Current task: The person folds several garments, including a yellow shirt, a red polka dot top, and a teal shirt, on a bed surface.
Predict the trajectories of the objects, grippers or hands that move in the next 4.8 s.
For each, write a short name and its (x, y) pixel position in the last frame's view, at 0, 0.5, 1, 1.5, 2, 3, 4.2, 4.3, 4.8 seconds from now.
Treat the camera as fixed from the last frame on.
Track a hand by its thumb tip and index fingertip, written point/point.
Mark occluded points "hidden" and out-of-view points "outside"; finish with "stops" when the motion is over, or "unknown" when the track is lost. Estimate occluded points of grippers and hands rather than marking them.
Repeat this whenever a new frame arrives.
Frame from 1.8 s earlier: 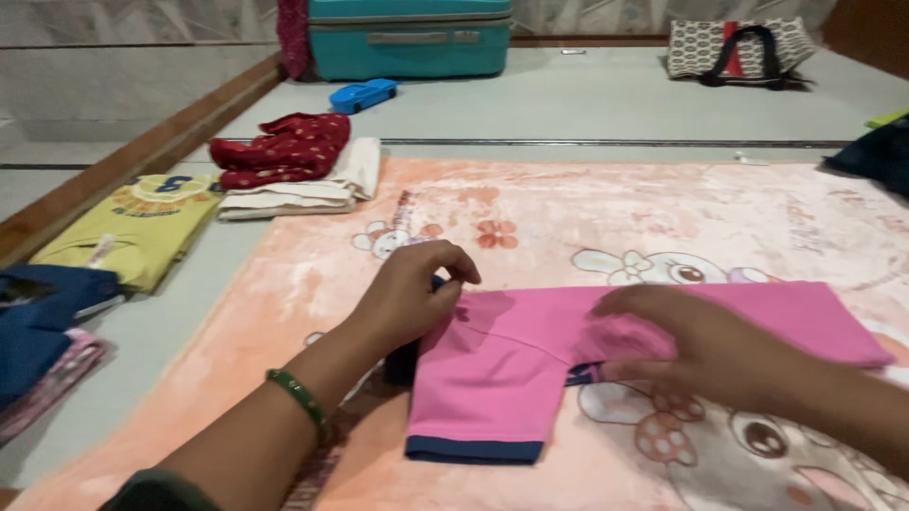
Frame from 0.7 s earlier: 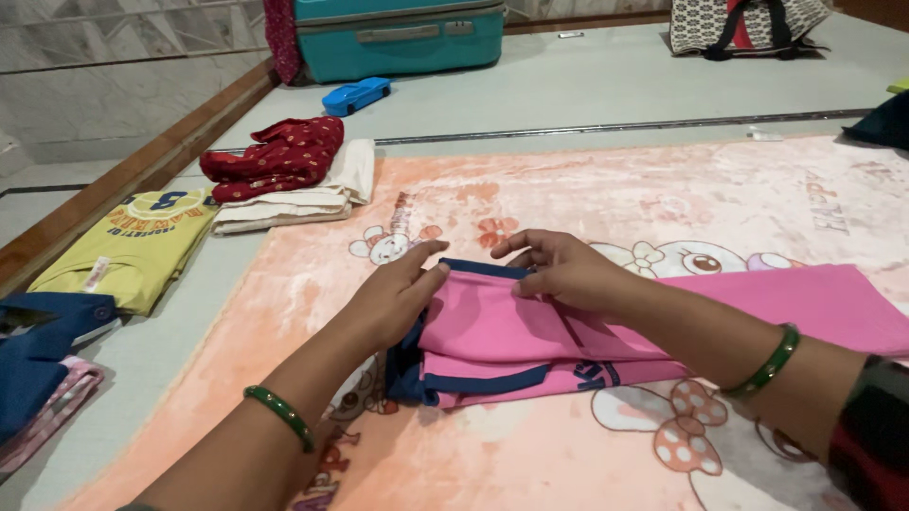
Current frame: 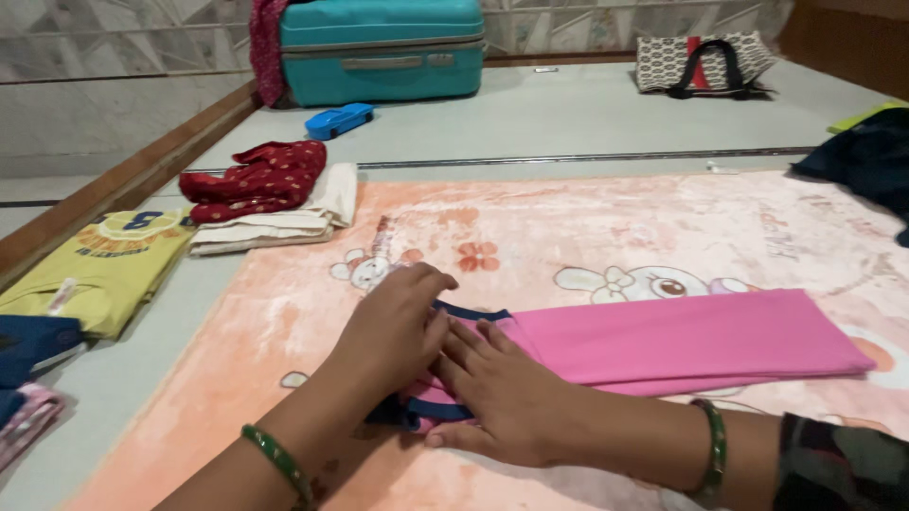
pink polo shirt with navy collar: (611, 348) (604, 343) (603, 340) (575, 337) (502, 355) (508, 355) (519, 322) (517, 324) (500, 319)
left hand: (438, 314)/(447, 286) (536, 448)/(530, 339) (535, 469)/(535, 351) (528, 400)/(522, 315) (451, 303)/(457, 313) (499, 379)/(506, 308) (475, 362)/(503, 324) (472, 357)/(500, 326) (454, 326)/(479, 315)
right hand: (427, 444)/(423, 346) (734, 290)/(762, 275) (765, 317)/(804, 315) (730, 251)/(729, 258) (572, 283)/(542, 257) (543, 379)/(528, 308) (607, 296)/(583, 296) (615, 347)/(587, 308) (595, 303)/(557, 279)

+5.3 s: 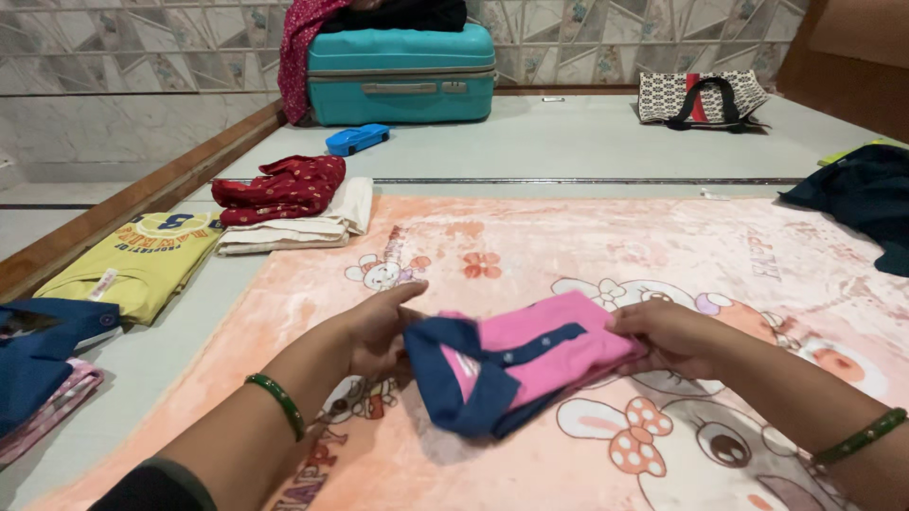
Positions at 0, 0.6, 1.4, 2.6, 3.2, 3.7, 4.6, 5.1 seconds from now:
pink polo shirt with navy collar: (514, 358) (516, 342) (492, 319) outside outside outside hidden hidden
left hand: (438, 285)/(463, 327) (435, 295)/(447, 318) (422, 274)/(444, 287) (243, 327)/(172, 252) (469, 409)/(442, 345) (462, 405)/(440, 343) unknown
right hand: (608, 311)/(593, 324) (601, 320)/(595, 328) (580, 296)/(572, 300) (478, 346)/(467, 312) (783, 373)/(792, 356) (761, 381)/(772, 367) outside outside

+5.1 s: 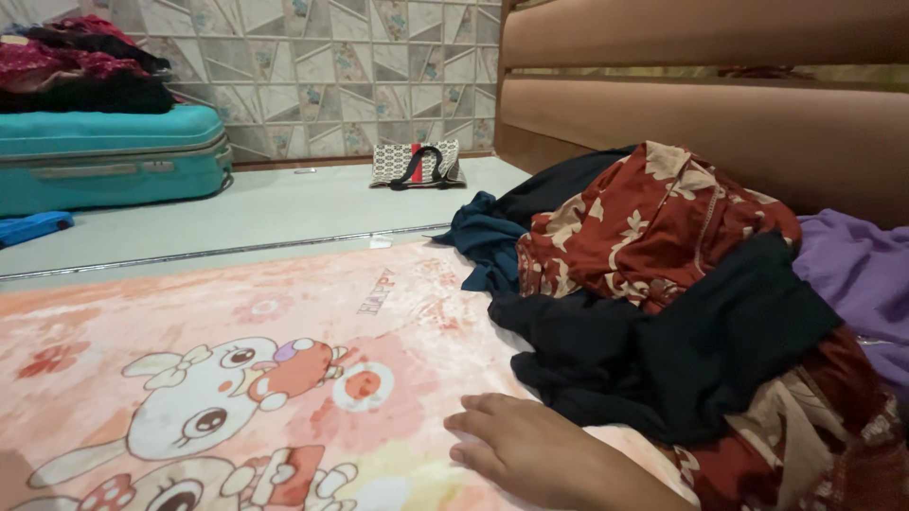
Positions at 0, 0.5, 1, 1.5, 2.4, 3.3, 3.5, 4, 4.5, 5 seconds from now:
dark teal shirt: (483, 238) (483, 238) (483, 238) (490, 233) (324, 383) (202, 285) (193, 326) (172, 317) (105, 370) (56, 377)
small black and white toy car: hidden hidden hidden hidden hidden (318, 365) (318, 365) (328, 370) (88, 319) outside
right hand: (459, 452)/(454, 429) (456, 453)/(450, 423) (456, 327)/(459, 305) (481, 282)/(501, 268) (277, 313)/(254, 265) (293, 198)/(292, 170) (292, 262)/(294, 238) (336, 392)/(317, 366) (92, 299)/(91, 310) outside/(4, 297)

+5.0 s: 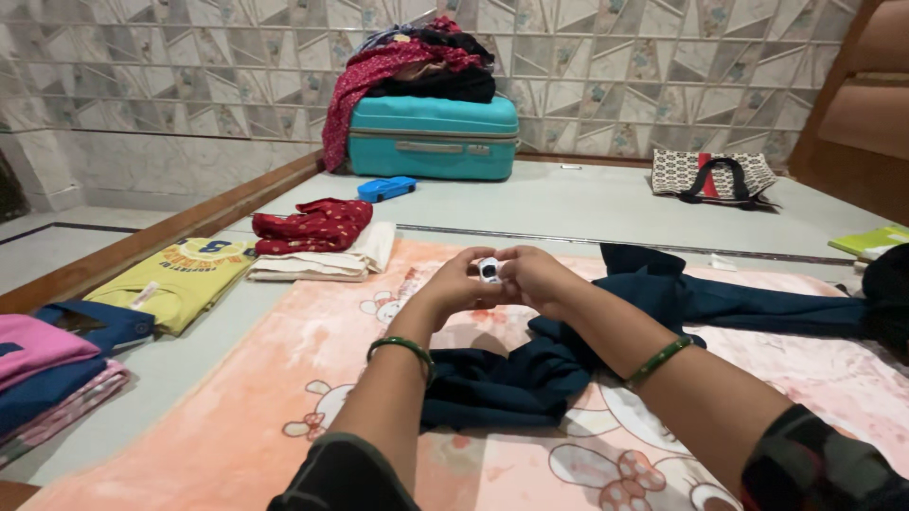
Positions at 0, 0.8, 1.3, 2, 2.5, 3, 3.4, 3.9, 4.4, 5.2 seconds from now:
dark teal shirt: (568, 355) (568, 355) (568, 355) (568, 355) (568, 355) (623, 350) (637, 328) (617, 313) (570, 344) (618, 343)
small black and white toy car: (489, 270) (239, 335) (143, 382) outside outside outside hidden hidden hidden hidden
left hand: (500, 281)/(494, 261) (223, 378)/(251, 321) (116, 427)/(178, 351) outside/(28, 464) (170, 386)/(221, 321) (560, 424)/(553, 353) (552, 369)/(551, 349) (502, 279)/(502, 283) (444, 322)/(423, 316) (536, 391)/(516, 301)
right hand: (504, 271)/(495, 257) (524, 374)/(522, 359) (526, 374)/(521, 357) (523, 373)/(519, 358) (525, 374)/(522, 358) (612, 323)/(603, 267) (684, 287)/(677, 293) (769, 180)/(736, 180) (682, 325)/(672, 285) (818, 364)/(826, 336)

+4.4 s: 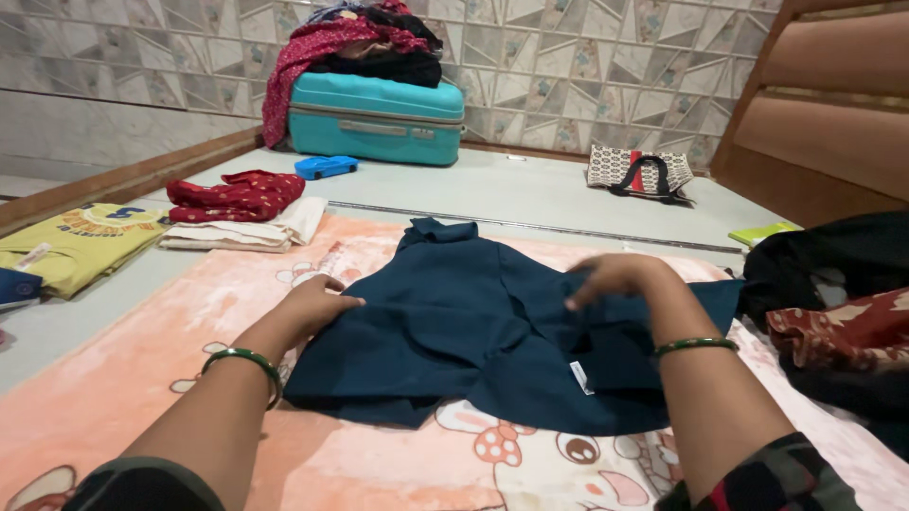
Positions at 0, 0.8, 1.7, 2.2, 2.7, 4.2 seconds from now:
dark teal shirt: (483, 326) (523, 325) (581, 332) (849, 381) (557, 291) (529, 320)
left hand: (362, 304)/(344, 298) (435, 365)/(427, 284) (544, 349)/(532, 338) outside (407, 258)/(408, 265) (414, 364)/(408, 354)
right hand: (578, 310)/(576, 274) (683, 343)/(697, 321) (770, 274)/(736, 272) (900, 191)/(854, 189) (624, 127)/(603, 137) (751, 310)/(753, 342)

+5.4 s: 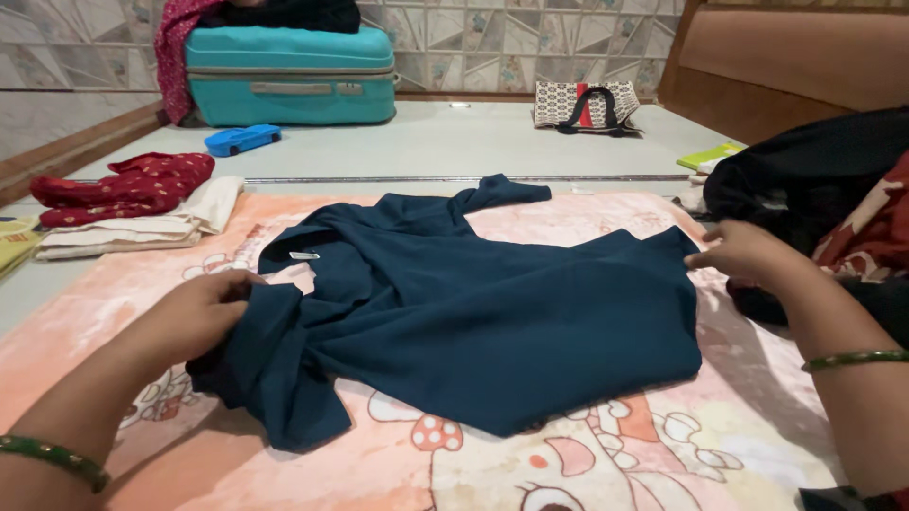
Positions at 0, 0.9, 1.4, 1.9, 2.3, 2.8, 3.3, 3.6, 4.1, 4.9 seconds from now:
dark teal shirt: (476, 312) (452, 285) (454, 290) (490, 327) (497, 315) (512, 300) (528, 267) (543, 256) (593, 253) (593, 253)
rust-red floral garment: (873, 234) (873, 234) (873, 234) (873, 234) (873, 234) (873, 234) (873, 234) (873, 234) (873, 234) outside
left hand: (257, 304)/(270, 297) (280, 376)/(304, 332) (178, 398)/(243, 351) (139, 434)/(173, 406) (326, 241)/(327, 220) (441, 223)/(445, 210) (418, 186)/(411, 184) (441, 204)/(431, 191) (524, 226)/(507, 205) (641, 271)/(614, 241)
right hand: (685, 255)/(699, 242) (639, 216)/(619, 205) (794, 260)/(772, 240) unknown

